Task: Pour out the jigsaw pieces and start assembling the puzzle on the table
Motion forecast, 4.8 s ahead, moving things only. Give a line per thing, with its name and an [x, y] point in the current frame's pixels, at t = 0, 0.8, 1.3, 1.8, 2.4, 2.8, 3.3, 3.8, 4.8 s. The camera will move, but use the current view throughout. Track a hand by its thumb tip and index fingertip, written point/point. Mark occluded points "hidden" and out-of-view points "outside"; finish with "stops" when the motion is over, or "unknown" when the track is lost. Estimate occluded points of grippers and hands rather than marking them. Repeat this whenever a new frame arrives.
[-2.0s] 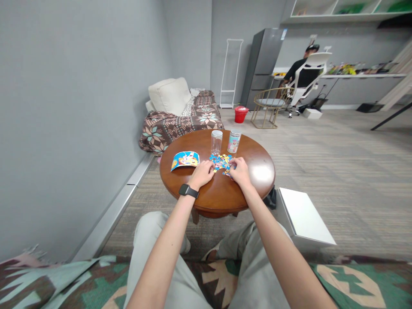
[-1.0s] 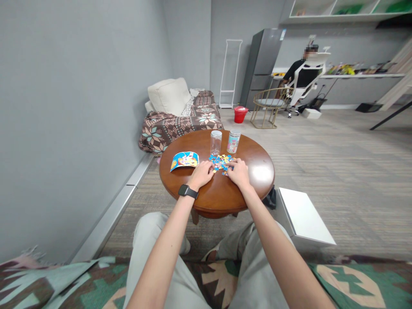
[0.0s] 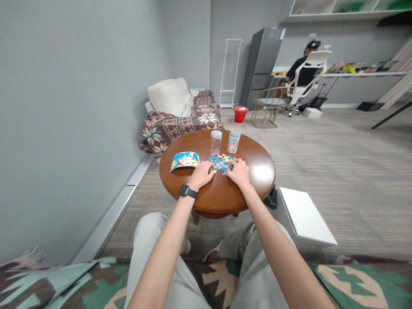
left hand: [210, 170]/[214, 171] [211, 170]/[214, 170] [208, 169]/[212, 170] [210, 172]/[217, 175] [220, 180]/[226, 179] [220, 177]/[222, 179] [222, 181]/[226, 178] [219, 176]/[222, 174] [213, 172]/[216, 172]
right hand: [228, 167]/[227, 164] [229, 163]/[228, 166] [235, 162]/[233, 162] unknown

